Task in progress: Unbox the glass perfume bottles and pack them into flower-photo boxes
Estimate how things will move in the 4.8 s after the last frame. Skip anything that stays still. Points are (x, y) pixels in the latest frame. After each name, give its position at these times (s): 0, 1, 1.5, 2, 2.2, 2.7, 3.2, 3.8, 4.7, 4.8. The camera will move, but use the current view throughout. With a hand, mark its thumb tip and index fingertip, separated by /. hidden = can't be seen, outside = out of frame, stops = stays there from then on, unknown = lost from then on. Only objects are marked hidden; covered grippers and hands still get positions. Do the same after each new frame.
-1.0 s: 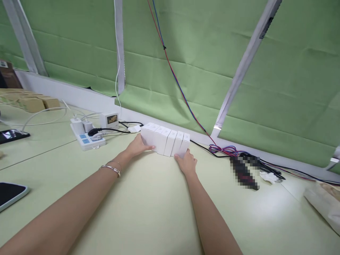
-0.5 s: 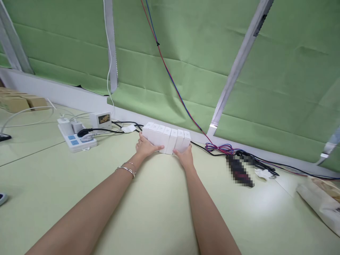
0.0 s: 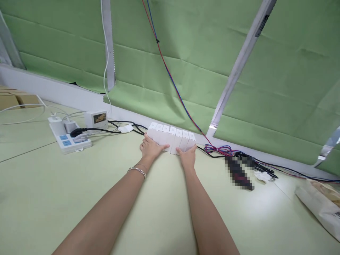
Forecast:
white flower-photo perfume box: (152, 133) (152, 134) (149, 134) (144, 161) (156, 178) (177, 203) (182, 212) (175, 211) (182, 196) (184, 197)
left hand: (168, 145)/(145, 134) (157, 143)/(149, 137) (152, 144)/(146, 141) (142, 178)/(138, 173) (150, 202)/(148, 195) (162, 216)/(159, 192) (173, 227)/(187, 208) (173, 216)/(177, 193) (164, 197)/(169, 168) (167, 197)/(174, 174)
right hand: (178, 148)/(194, 144) (179, 150)/(196, 144) (179, 156)/(195, 152) (177, 191)/(190, 178) (170, 213)/(188, 180) (182, 209)/(180, 188) (169, 211)/(193, 178) (180, 216)/(176, 188) (183, 211)/(194, 180) (180, 210)/(196, 180)

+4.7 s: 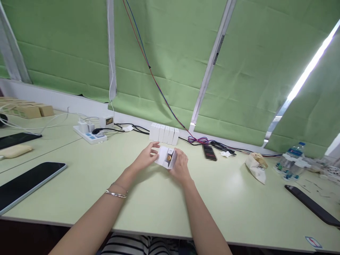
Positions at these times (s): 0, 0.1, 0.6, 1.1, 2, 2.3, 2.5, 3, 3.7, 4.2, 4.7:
yellow translucent perfume cap: (169, 158) (169, 158) (169, 155) (165, 153) (153, 162) stops
small gold spray nozzle: hidden hidden hidden hidden hidden hidden hidden (148, 146) hidden hidden (146, 164)
left hand: (158, 157)/(160, 145) (160, 157)/(163, 147) (164, 158)/(168, 158) (162, 154)/(164, 151) (156, 152)/(158, 149) (165, 160)/(166, 157) (165, 159)/(166, 157) (148, 150)/(148, 148) (163, 156)/(164, 156) (164, 159)/(165, 162) (156, 154)/(157, 154)

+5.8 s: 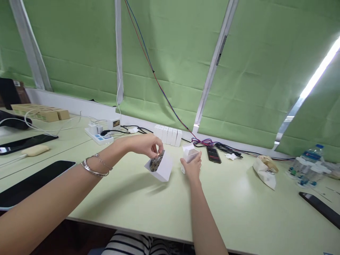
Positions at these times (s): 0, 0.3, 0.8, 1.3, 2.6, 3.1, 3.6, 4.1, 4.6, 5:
yellow translucent perfume cap: (155, 162) (155, 162) (155, 162) (155, 162) (155, 162) (155, 163) (138, 143) stops
round glass perfume bottle with gold neck: (156, 164) (154, 169) (143, 156) (150, 180) hidden (138, 137) stops
white cardboard box insert: (162, 169) (159, 173) (163, 169) (172, 149) (172, 145) (172, 148) (169, 147) (152, 162) (128, 156) (132, 153)
left hand: (155, 156)/(160, 156) (152, 161)/(158, 162) (136, 148)/(143, 149) (146, 173)/(153, 176) (153, 149)/(156, 142) (154, 166)/(157, 164) (137, 146)/(141, 143) (152, 161)/(157, 156) (137, 161)/(137, 157) (132, 156)/(134, 152)
right hand: (183, 157)/(201, 151) (160, 174)/(163, 155) (170, 170)/(169, 170) (180, 154)/(179, 150) (180, 154)/(183, 151) (178, 156)/(182, 152) (176, 157)/(178, 153) (162, 167)/(155, 168) (155, 173)/(151, 174) (190, 154)/(201, 145)

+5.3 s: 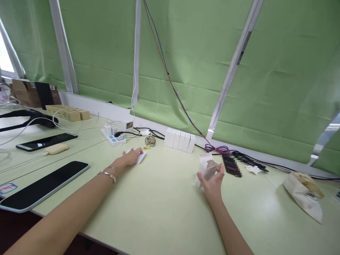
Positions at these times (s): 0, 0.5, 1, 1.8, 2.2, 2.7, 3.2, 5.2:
white flower-photo perfume box: (207, 171) (196, 166) (188, 166) (193, 169) (185, 168) (170, 164) (127, 151) (131, 151)
left hand: (135, 159)/(142, 155) (157, 144)/(161, 144) (182, 170)/(177, 152) (182, 170)/(176, 170) (179, 170)/(175, 170) (173, 165)/(170, 163) (130, 148)/(107, 146) unknown
right hand: (199, 174)/(221, 165) (188, 174)/(207, 163) (192, 171)/(192, 165) (187, 172)/(190, 168) (187, 171)/(187, 167) (175, 185)/(172, 169) (169, 187)/(166, 179) (170, 186)/(172, 172)

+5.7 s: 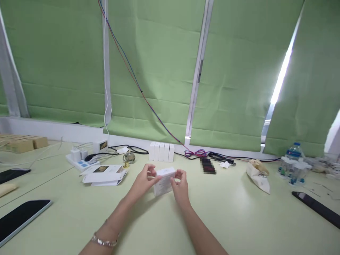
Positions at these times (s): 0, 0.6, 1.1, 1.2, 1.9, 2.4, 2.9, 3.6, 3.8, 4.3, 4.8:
white perfume box: (165, 181) (160, 184) (157, 192) (157, 191) (157, 191) (158, 193) (167, 192) (176, 192) (184, 191) (189, 186) (189, 186)
round glass perfume bottle with silver neck: hidden hidden hidden hidden hidden hidden hidden (156, 183) (152, 185) (156, 190) (156, 193)
pale green translucent perfume cap: hidden hidden hidden hidden hidden hidden hidden (149, 179) (145, 174) (152, 181) (139, 174)
left hand: (160, 175)/(156, 171) (156, 177)/(155, 173) (159, 180)/(162, 177) (156, 178)/(156, 178) (152, 179)/(154, 181) (157, 182)/(158, 182) (152, 174)/(156, 180) (154, 178)/(154, 179) (151, 173)/(151, 175) (160, 180)/(162, 183) (145, 167)/(148, 166)
right hand: (172, 178)/(174, 172) (170, 180)/(171, 173) (164, 191)/(163, 179) (166, 187)/(169, 180) (169, 183)/(169, 182) (169, 182)/(169, 176) unknown

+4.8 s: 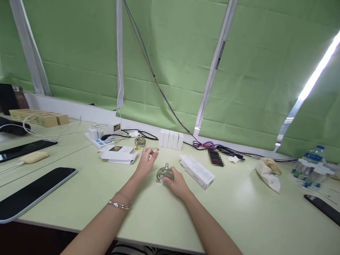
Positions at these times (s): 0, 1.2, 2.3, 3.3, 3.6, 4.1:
round glass perfume bottle with silver neck: (165, 176) (165, 175) (166, 174) (167, 179) (168, 181) (170, 181)
pale green translucent perfume cap: (150, 157) hidden (158, 165) stops
left hand: (157, 150)/(159, 150) (175, 163)/(165, 166) (167, 178)/(169, 172) (167, 182)/(170, 178) stops
right hand: (163, 178)/(166, 173) (166, 178)/(166, 168) (170, 163)/(171, 162) (165, 168)/(172, 172) (165, 169)/(174, 176) (202, 96)/(204, 120)

